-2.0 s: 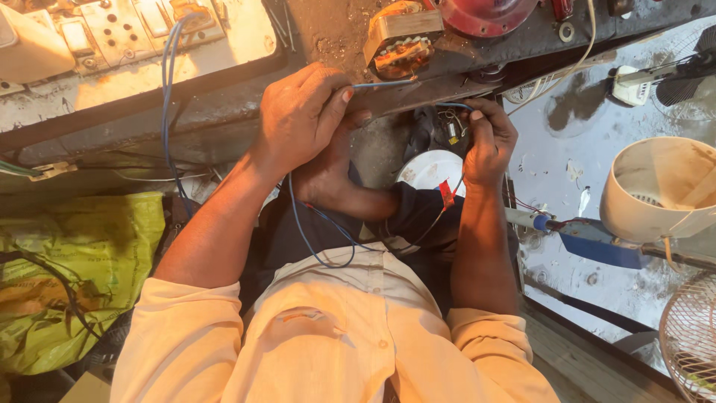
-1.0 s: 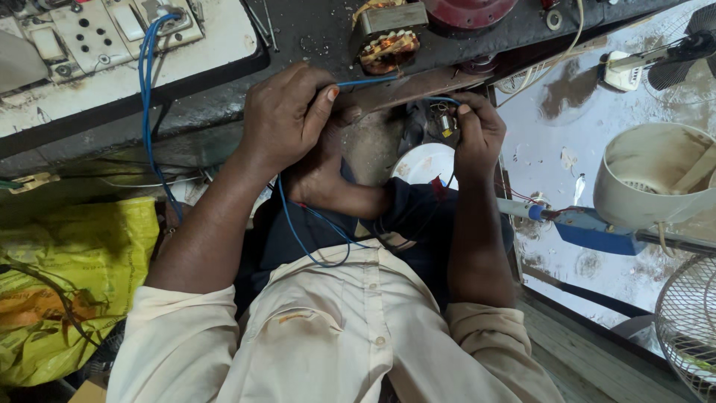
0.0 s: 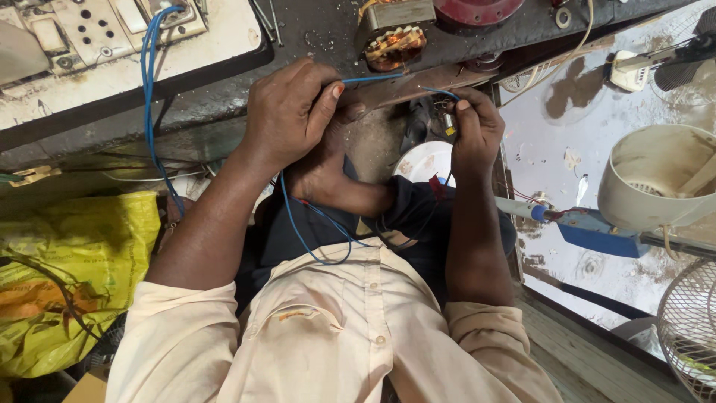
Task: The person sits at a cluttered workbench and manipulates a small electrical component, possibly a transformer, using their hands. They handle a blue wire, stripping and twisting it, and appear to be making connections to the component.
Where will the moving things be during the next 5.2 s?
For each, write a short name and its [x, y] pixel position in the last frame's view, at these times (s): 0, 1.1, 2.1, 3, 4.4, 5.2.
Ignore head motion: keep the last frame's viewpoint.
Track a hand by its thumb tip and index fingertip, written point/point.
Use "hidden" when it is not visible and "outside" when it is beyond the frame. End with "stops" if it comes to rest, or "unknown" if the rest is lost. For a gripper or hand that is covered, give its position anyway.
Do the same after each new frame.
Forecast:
blue test lead wire with red tape: [444, 93] [462, 45] [451, 94] [439, 100] stops
right hand: [463, 104]/[455, 93] [481, 73]/[476, 58] [473, 106]/[464, 95] [460, 112]/[451, 101] stops

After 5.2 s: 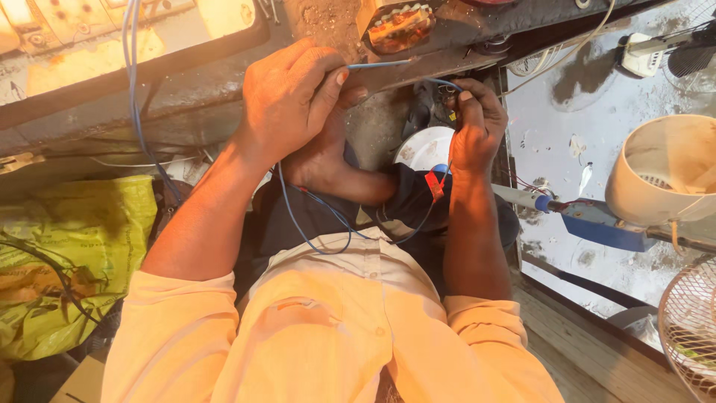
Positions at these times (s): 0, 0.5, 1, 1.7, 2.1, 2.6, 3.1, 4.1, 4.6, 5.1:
blue test lead wire: [369, 65] [368, 63] [370, 63] [368, 64] [367, 64] [368, 65] [368, 62] [367, 27] outside [296, 12]
blue test lead wire with red tape: [445, 82] [445, 79] [444, 79] [443, 80] [444, 79] [445, 80] [452, 83] [503, 152] [503, 177] [489, 105]
left hand: [342, 74]/[338, 67] [342, 70]/[337, 65] [343, 70]/[336, 65] [343, 71]/[336, 65] [342, 70]/[334, 65] [342, 71]/[336, 65] [343, 68]/[336, 64] [329, 26]/[323, 24] outside [266, 33]/[261, 32]
right hand: [466, 95]/[459, 84] [465, 92]/[458, 82] [465, 93]/[458, 82] [464, 93]/[456, 82] [463, 93]/[455, 82] [465, 93]/[456, 82] [471, 98]/[463, 88] [505, 173]/[503, 159] [508, 186]/[505, 173] [496, 130]/[494, 113]

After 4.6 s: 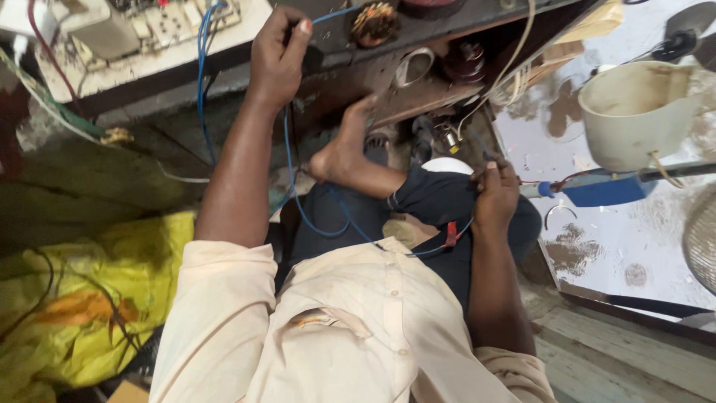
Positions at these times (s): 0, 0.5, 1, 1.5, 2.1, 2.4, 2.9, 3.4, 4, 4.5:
blue test lead wire: [331, 16] [314, 41] [337, 56] [338, 55] [339, 52] [337, 54] [338, 56] [337, 57] [339, 50] [341, 49]
blue test lead wire with red tape: [486, 157] [457, 99] [422, 69] [412, 63] [429, 89] [426, 118] [399, 94] [405, 76] [412, 55] [412, 60]
left hand: [308, 22]/[307, 28] [297, 53]/[294, 55] [322, 69]/[316, 65] [325, 69]/[320, 64] [326, 66]/[320, 66] [327, 67]/[320, 68] [326, 71]/[320, 69] [326, 72]/[319, 69] [328, 68]/[322, 63] [327, 64]/[324, 61]
right hand: [490, 163]/[487, 154] [466, 115]/[463, 105] [436, 96]/[435, 81] [430, 86]/[427, 70] [439, 114]/[434, 103] [421, 143]/[418, 136] [397, 113]/[394, 110] [429, 122]/[423, 108] [429, 69]/[421, 53] [428, 72]/[418, 58]

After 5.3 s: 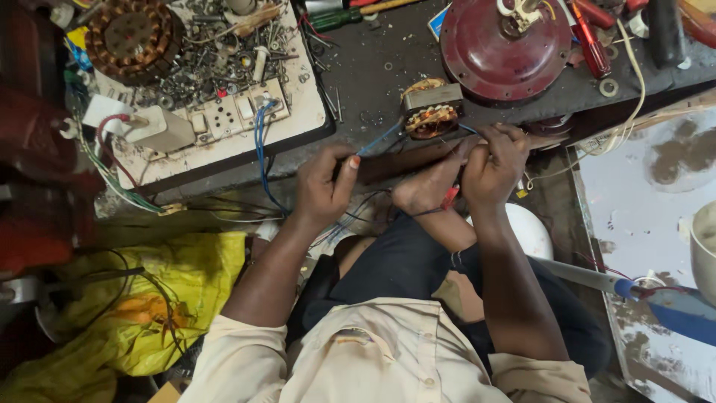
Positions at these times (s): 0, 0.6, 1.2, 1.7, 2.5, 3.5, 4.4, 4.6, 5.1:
blue test lead wire: [377, 140] [386, 135] [409, 157] [408, 160] [380, 125] [382, 135] [383, 136] [380, 137] [392, 128]
left hand: [354, 158]/[350, 155] [363, 152]/[360, 149] [382, 171]/[379, 167] [381, 174]/[377, 168] [355, 142]/[355, 138] [361, 158]/[360, 149] [364, 156]/[362, 148] [362, 153]/[360, 146] [373, 148]/[371, 145]

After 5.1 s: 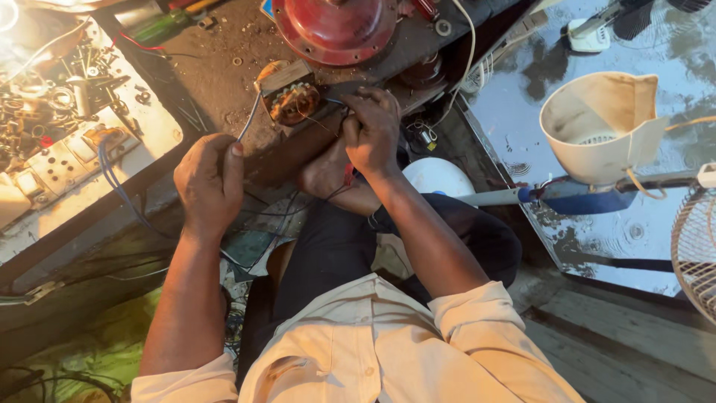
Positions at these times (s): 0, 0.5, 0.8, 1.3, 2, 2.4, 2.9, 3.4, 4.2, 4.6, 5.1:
blue test lead wire with red tape: [335, 101] [331, 103] [329, 102] [328, 104] [324, 110] [329, 115] [343, 117] [341, 119] [332, 117] stops
right hand: [352, 116]/[345, 98] [351, 118]/[341, 99] [348, 119]/[337, 97] [347, 124]/[338, 100] [344, 126]/[334, 110] [343, 128]/[336, 114] [353, 128]/[347, 118] [350, 129]/[344, 117] [340, 132]/[335, 119] stops

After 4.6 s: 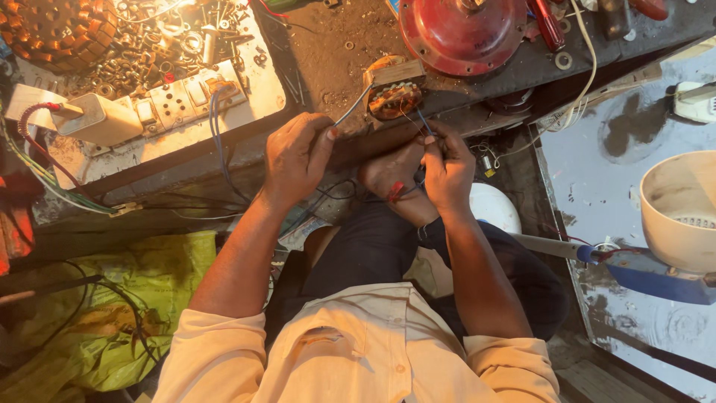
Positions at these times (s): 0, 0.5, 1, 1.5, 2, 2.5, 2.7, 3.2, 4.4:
blue test lead wire: [351, 107] [351, 111] [354, 112] [381, 141] stops
blue test lead wire with red tape: [424, 122] [424, 123] [438, 142] [439, 178] [433, 174] [429, 165] [429, 163] [424, 171] [426, 165]
left hand: [331, 129]/[331, 124] [332, 130]/[331, 126] [332, 131]/[332, 128] [355, 154]/[353, 148] [354, 153]/[353, 147] [355, 157]/[353, 150] stops
right hand: [429, 140]/[426, 125] [428, 140]/[426, 125] [438, 163]/[438, 153] [435, 200]/[440, 189] [427, 199]/[433, 187] [424, 187]/[429, 176] [425, 188]/[429, 176] [422, 195]/[426, 185] [422, 186]/[425, 178]

